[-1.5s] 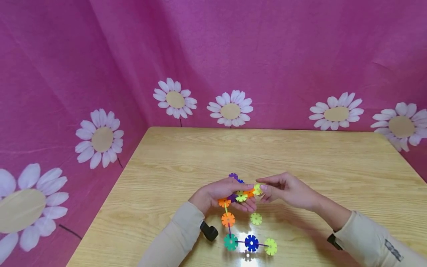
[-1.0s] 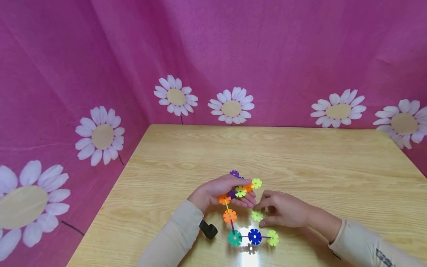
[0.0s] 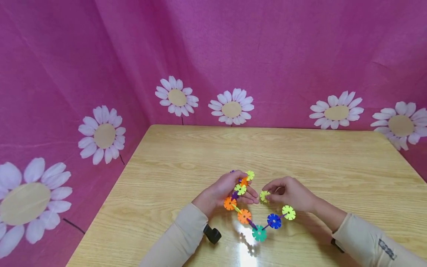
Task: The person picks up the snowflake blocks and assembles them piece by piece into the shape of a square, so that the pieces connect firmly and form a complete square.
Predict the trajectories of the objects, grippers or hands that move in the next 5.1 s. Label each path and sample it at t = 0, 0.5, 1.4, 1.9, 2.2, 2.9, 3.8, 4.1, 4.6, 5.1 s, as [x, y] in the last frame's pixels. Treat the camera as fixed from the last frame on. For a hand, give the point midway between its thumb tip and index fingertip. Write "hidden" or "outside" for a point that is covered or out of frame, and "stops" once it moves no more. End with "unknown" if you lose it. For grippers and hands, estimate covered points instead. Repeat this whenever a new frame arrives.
multicolored snowflake block assembly: [230, 203] [231, 203] [235, 203] [236, 210] [246, 219] [230, 218] [235, 225] [234, 224] stops
yellow-green snowflake block: [265, 196] [265, 175] [259, 177] [257, 181] [254, 182] [244, 183] [251, 190] [250, 188] [249, 186] [250, 185]
blue snowflake block: [241, 179] [241, 179] [241, 179] [241, 179] [241, 179] [241, 179] [241, 179] [241, 179] [252, 179] [259, 180]
left hand: [252, 178] [251, 177] [253, 177] [254, 182] [257, 180] [249, 183] [255, 188] stops
right hand: [265, 193] [267, 175] [262, 178] [260, 181] [258, 181] [249, 174] [244, 178] [246, 177] [249, 179] [260, 176]

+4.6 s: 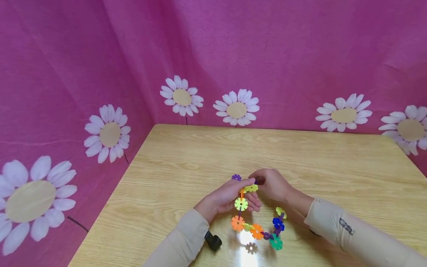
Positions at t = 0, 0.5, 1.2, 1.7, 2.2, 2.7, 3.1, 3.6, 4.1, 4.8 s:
blue snowflake block: [257, 181] [264, 182] [270, 185] [266, 187] [267, 187] [267, 187] [266, 186] [264, 186] [265, 187] [264, 192]
right hand: [253, 181] [264, 178] [270, 181] [268, 184] [269, 183] [268, 184] [266, 182] [265, 183] [266, 182] [246, 176]

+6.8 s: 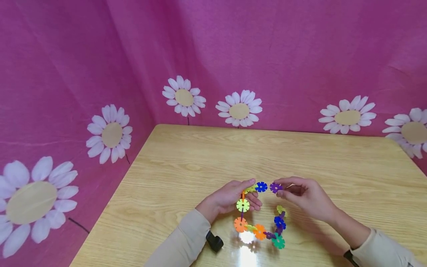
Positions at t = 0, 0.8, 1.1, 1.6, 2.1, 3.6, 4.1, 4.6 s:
blue snowflake block: [262, 187] [262, 190] [262, 191] [263, 188] [257, 179] [259, 190] [262, 193] [263, 193]
purple snowflake block: [276, 188] [271, 190] [269, 191] [274, 188] [267, 176] [271, 191] [274, 194] [275, 193]
right hand: [277, 186] [274, 189] [273, 190] [277, 183] [284, 193] stops

